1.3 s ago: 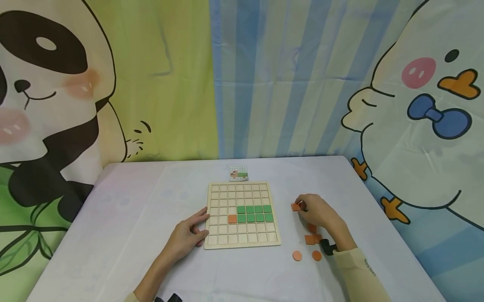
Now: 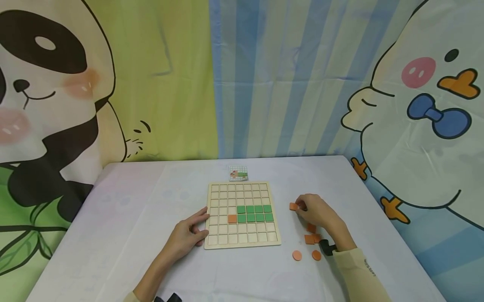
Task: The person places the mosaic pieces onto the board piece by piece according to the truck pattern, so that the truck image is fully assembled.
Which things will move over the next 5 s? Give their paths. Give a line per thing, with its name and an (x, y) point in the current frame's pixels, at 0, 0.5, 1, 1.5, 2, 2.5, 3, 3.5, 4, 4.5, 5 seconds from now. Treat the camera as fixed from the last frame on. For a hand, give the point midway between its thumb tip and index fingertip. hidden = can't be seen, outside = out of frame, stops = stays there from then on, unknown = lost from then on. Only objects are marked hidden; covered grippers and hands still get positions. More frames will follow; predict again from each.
orange square tile: (293, 206) (284, 207) (269, 209) (257, 212) (248, 216) (239, 218) (231, 218) (225, 219) stops
right hand: (294, 210) (284, 210) (269, 212) (257, 215) (248, 219) (239, 221) (232, 222) (226, 221) stops

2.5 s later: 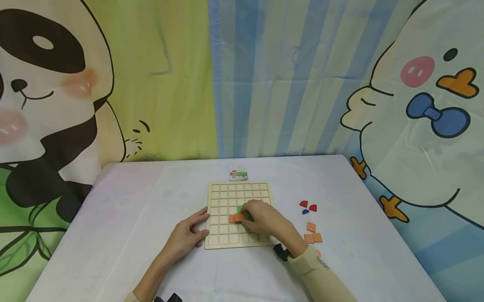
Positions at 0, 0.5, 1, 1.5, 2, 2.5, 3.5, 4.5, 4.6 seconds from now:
orange square tile: (239, 217) (231, 218) (225, 219) stops
right hand: (239, 220) (232, 221) (226, 221) (225, 221) (224, 221) (224, 220) (267, 219) (309, 232) (310, 232)

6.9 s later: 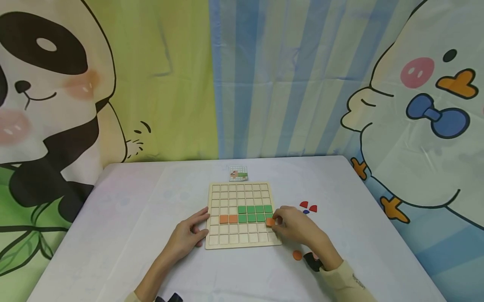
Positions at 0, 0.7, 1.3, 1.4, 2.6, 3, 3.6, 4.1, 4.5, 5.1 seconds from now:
orange square tile: (270, 222) (255, 222) (238, 220) (237, 220) (216, 219) stops
right hand: (272, 226) (256, 226) (239, 223) (237, 223) (218, 221) (216, 221) (215, 221) (219, 218) (235, 218) (273, 224)

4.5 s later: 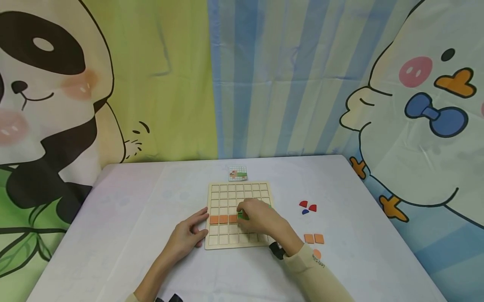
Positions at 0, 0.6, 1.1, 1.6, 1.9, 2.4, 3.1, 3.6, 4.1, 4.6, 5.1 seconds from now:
orange square tile: (309, 238) hidden hidden (308, 238) (308, 238) (309, 238) (308, 238) (305, 235) (298, 232) (282, 226) (266, 223)
right hand: (235, 218) (272, 224) (291, 232) (307, 243) (308, 244) (310, 244) (309, 244) (306, 242) (297, 238) (283, 231) (266, 226)

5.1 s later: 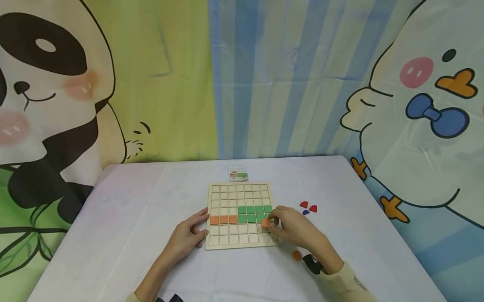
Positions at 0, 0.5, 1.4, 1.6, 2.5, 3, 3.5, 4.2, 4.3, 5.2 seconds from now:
orange square tile: (266, 223) (256, 218) (243, 211) (240, 210) (234, 211) stops
right hand: (266, 227) (256, 222) (243, 215) (240, 214) (234, 213) (233, 212) (234, 213) (257, 218) (261, 219) (301, 234)

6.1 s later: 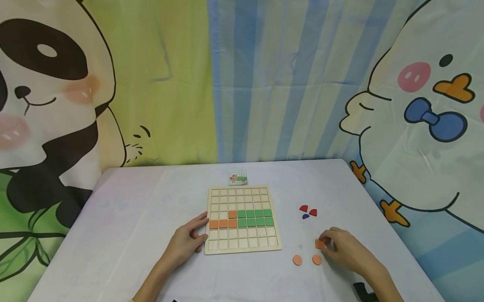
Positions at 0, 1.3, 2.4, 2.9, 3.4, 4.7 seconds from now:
orange square tile: (320, 244) (313, 238) (284, 223) (271, 218) (260, 213) (235, 206)
right hand: (318, 249) (313, 244) (283, 228) (269, 222) (259, 218) (234, 208)

